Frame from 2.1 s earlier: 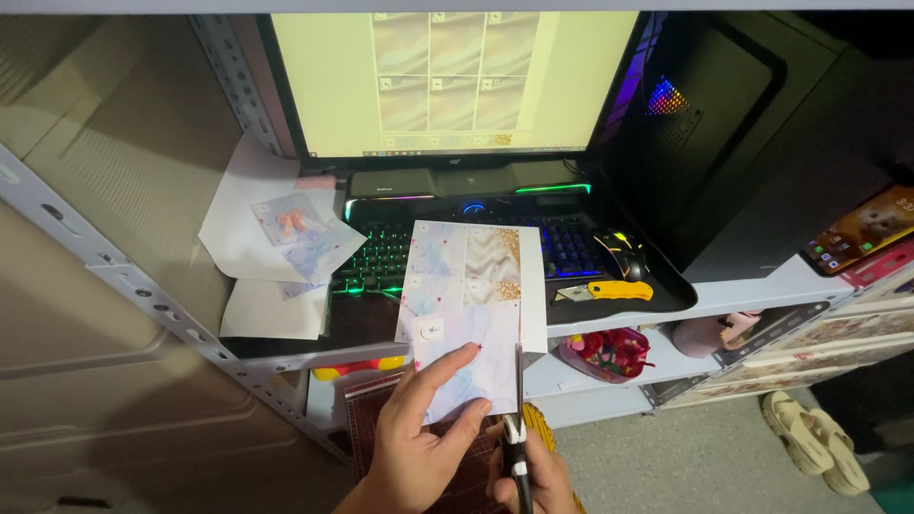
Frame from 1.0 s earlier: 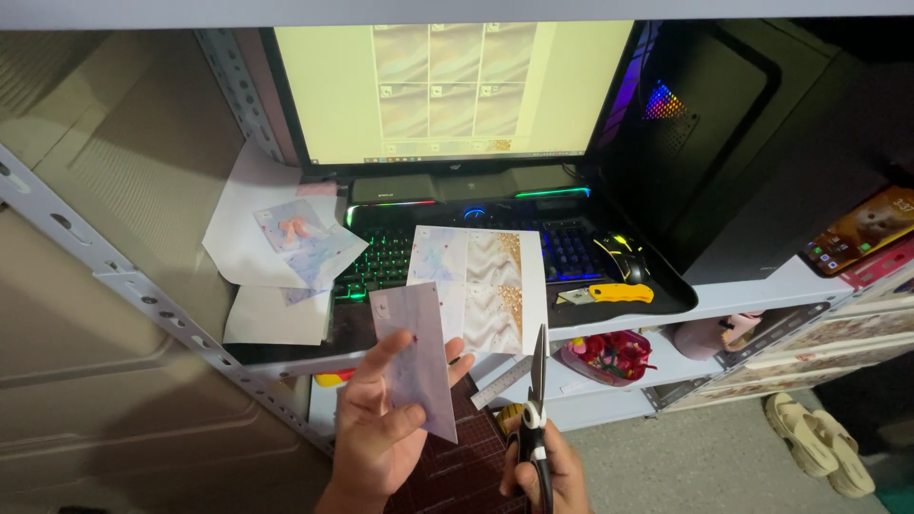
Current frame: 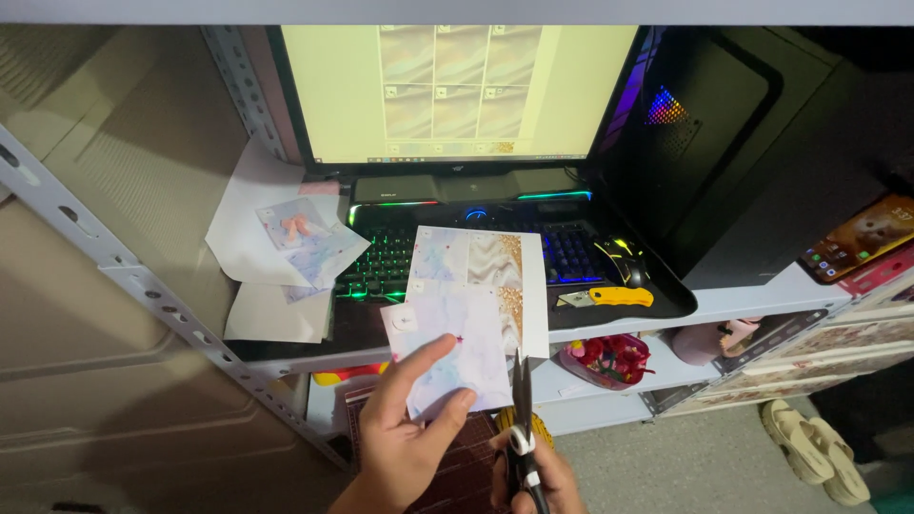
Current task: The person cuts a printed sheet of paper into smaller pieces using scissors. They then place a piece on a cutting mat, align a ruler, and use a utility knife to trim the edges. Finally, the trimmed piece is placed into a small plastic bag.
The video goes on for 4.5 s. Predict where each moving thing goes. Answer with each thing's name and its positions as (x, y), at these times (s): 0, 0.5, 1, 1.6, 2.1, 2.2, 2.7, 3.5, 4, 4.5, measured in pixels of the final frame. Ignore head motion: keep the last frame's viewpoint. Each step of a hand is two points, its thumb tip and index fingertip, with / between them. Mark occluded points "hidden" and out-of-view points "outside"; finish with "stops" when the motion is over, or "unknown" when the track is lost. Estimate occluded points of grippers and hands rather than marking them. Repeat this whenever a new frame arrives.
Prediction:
pastel watercolor paper card: (448, 354) (466, 365) (468, 367) (467, 367) (468, 367) (469, 367) (466, 366) (473, 374) stops
left hand: (467, 394)/(446, 343) (483, 401)/(467, 353) (483, 401)/(467, 355) (485, 403)/(469, 356) (484, 402)/(470, 359) (484, 402)/(470, 358) (483, 402)/(468, 355) (486, 407)/(473, 362) (489, 409)/(477, 364) (491, 412)/(480, 368)
right hand: (521, 483)/(489, 446) (517, 488)/(489, 442) (514, 493)/(488, 445) (516, 492)/(489, 443) (511, 493)/(491, 442) (512, 497)/(491, 442) (517, 487)/(487, 445) (512, 490)/(495, 436) (519, 494)/(488, 436) (514, 484)/(496, 426)

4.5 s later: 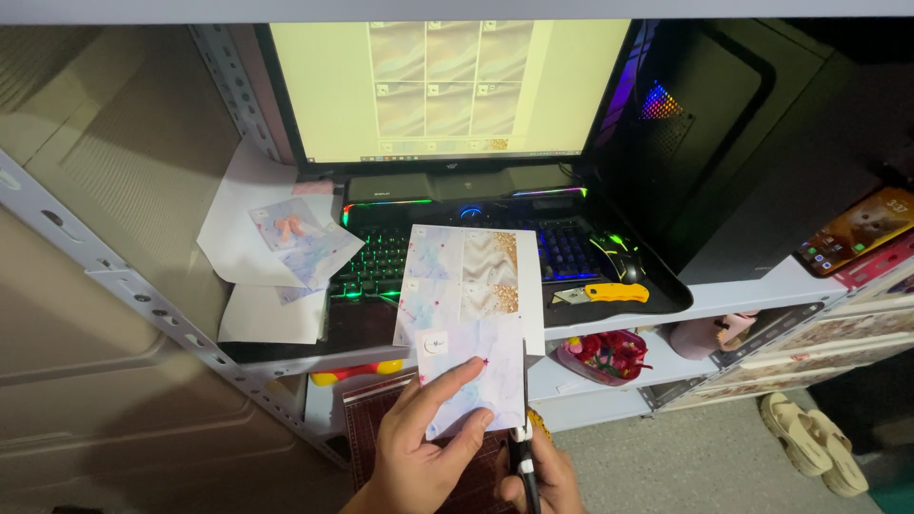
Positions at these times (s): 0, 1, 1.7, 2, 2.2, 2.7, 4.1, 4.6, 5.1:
pastel watercolor paper card: (471, 377) (475, 382) (479, 388) (478, 387) (478, 387) (480, 389) (477, 391) (475, 390) (481, 395)
left hand: (485, 410)/(474, 367) (488, 416)/(477, 372) (489, 424)/(480, 376) (490, 423)/(480, 376) (490, 420)/(480, 375) (492, 423)/(482, 376) stops
right hand: (510, 482)/(492, 424) (516, 481)/(492, 430) (526, 488)/(490, 432) (520, 479)/(494, 407) (519, 480)/(497, 405) (527, 485)/(497, 414) (520, 479)/(495, 417) (513, 476)/(502, 401) (520, 481)/(497, 424)

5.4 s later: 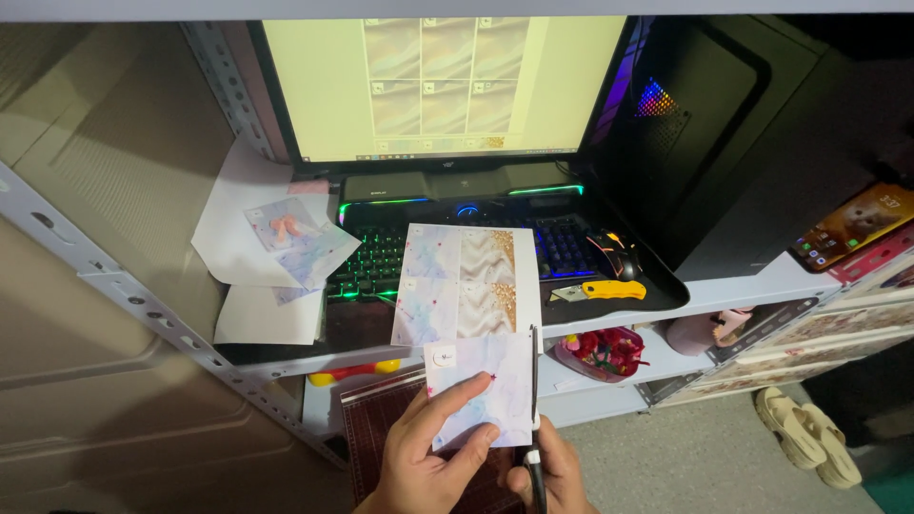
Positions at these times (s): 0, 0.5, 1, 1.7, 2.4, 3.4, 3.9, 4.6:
black and white scissors: (534, 427) (536, 431) (536, 430) (539, 418) (613, 324) (617, 319) (566, 331) (541, 375)
pastel watercolor paper card: (478, 393) (480, 395) (478, 395) (477, 394) (495, 404) (501, 373) (464, 401) (419, 332)
left hand: (491, 427)/(481, 380) (491, 431)/(482, 382) (490, 431)/(479, 382) (488, 430)/(476, 382) (500, 447)/(431, 349) (475, 421)/(415, 344) (435, 383)/(398, 294) (459, 374)/(452, 352)
right hand: (519, 476)/(497, 422) (525, 477)/(497, 419) (521, 479)/(499, 430) (523, 472)/(512, 400) (539, 372)/(565, 326) (549, 369)/(573, 322) (522, 391)/(535, 344) (510, 426)/(507, 386)

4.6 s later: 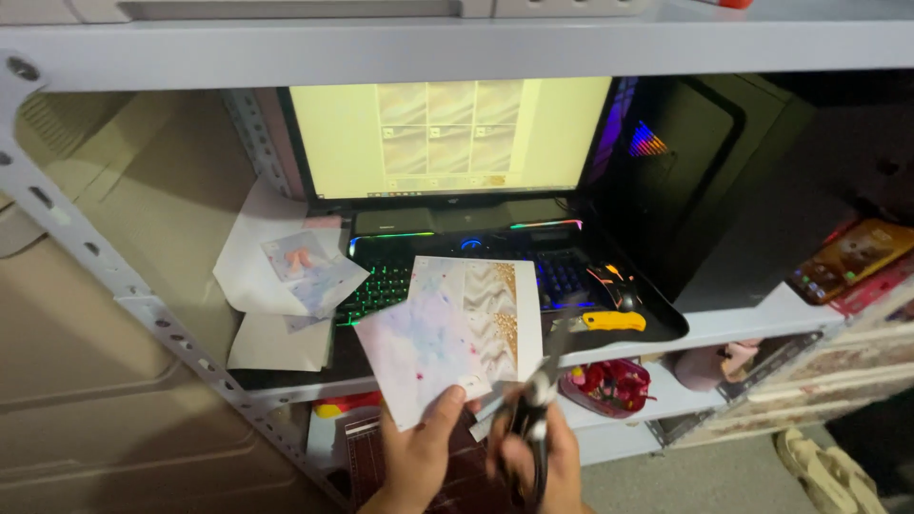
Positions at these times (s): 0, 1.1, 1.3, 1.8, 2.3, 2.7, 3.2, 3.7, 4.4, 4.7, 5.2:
black and white scissors: (537, 395) (509, 463) (510, 463) (509, 461) (512, 465) (512, 462) (515, 465) (513, 465) (509, 459) stops
pastel watercolor paper card: (423, 353) (429, 339) (430, 339) (430, 341) (437, 345) (437, 343) (441, 348) stops
left hand: (460, 393)/(454, 373) (463, 383)/(449, 352) (463, 384)/(449, 353) (463, 385)/(448, 354) (468, 388)/(453, 353) (469, 386)/(457, 354) (474, 390)/(460, 357) (472, 391)/(460, 360) (472, 393)/(460, 361) (472, 392)/(462, 364) (473, 391)/(467, 367)
right hand: (506, 443)/(505, 407) (488, 486)/(477, 474) (489, 484)/(476, 476) (493, 486)/(477, 476) (484, 491)/(477, 479) (508, 492)/(480, 474) (486, 489)/(479, 476) (488, 489)/(478, 478) (500, 496)/(481, 475) (514, 497)/(477, 472) (513, 499)/(480, 469)

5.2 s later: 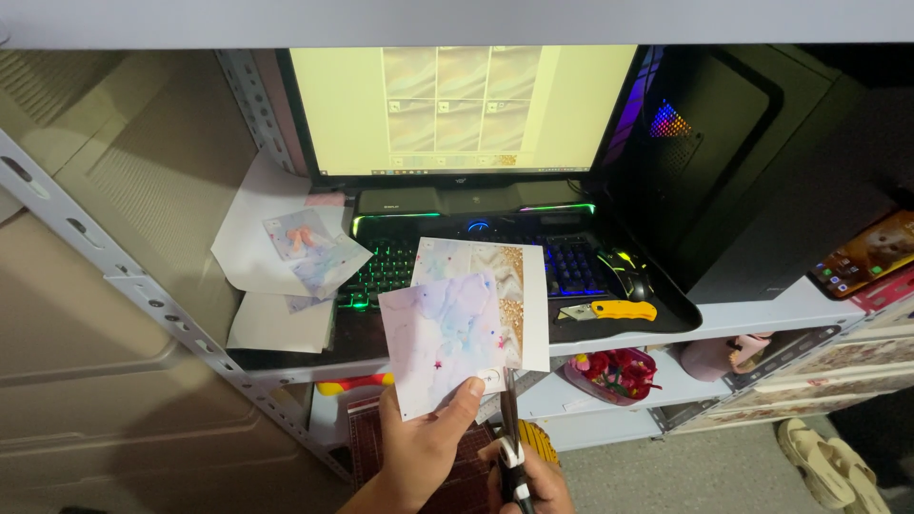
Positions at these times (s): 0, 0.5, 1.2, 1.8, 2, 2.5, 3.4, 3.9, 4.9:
black and white scissors: (513, 453) (511, 450) (526, 437) (657, 368) (726, 380) (786, 320) (794, 316) stops
pastel watercolor paper card: (441, 344) (441, 345) (469, 339) (490, 361) (493, 356) (488, 310) (453, 305) (471, 324) (490, 347)
left hand: (476, 382)/(470, 357) (475, 384)/(467, 359) (490, 383)/(493, 360) (474, 394)/(469, 343) (469, 380)/(466, 327) (457, 296)/(456, 264) (450, 267)/(454, 254) (466, 271)/(469, 263) (414, 343)/(419, 318)
right hand: (514, 494)/(480, 459) (491, 482)/(480, 458) (517, 485)/(493, 439) (625, 374)/(635, 382) (693, 390)/(708, 387) (773, 329)/(792, 330) (795, 323)/(798, 324) (493, 352)/(499, 368) (506, 376)/(513, 390)

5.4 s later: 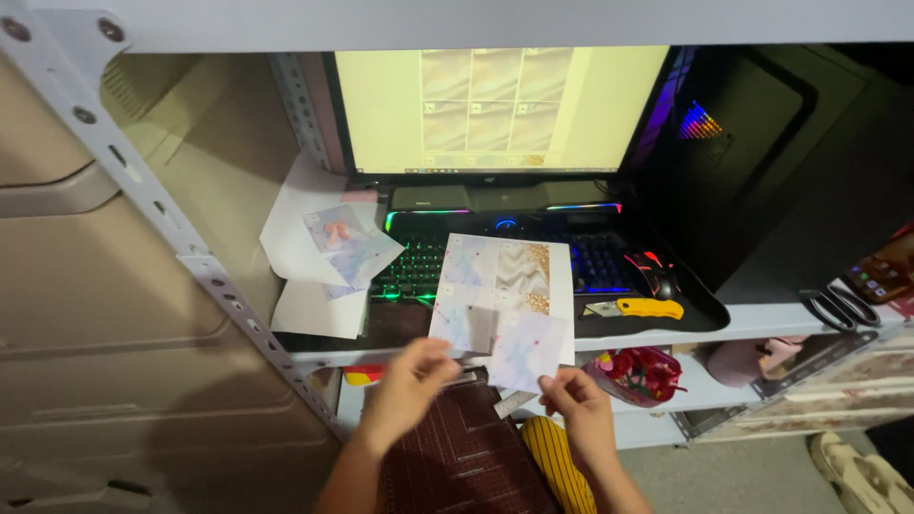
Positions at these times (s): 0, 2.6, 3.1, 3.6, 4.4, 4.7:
pastel watercolor paper card: (526, 351) hidden hidden (514, 453) (556, 396) (547, 396)
small plastic bag with pink bow card: (334, 228) (330, 215) (366, 210) (396, 224) (503, 310) (501, 321)
left hand: (454, 367)/(453, 349) (321, 236)/(297, 220) (348, 228)/(329, 208) (373, 244)/(362, 223) (468, 323)/(463, 295) (485, 346)/(484, 317)

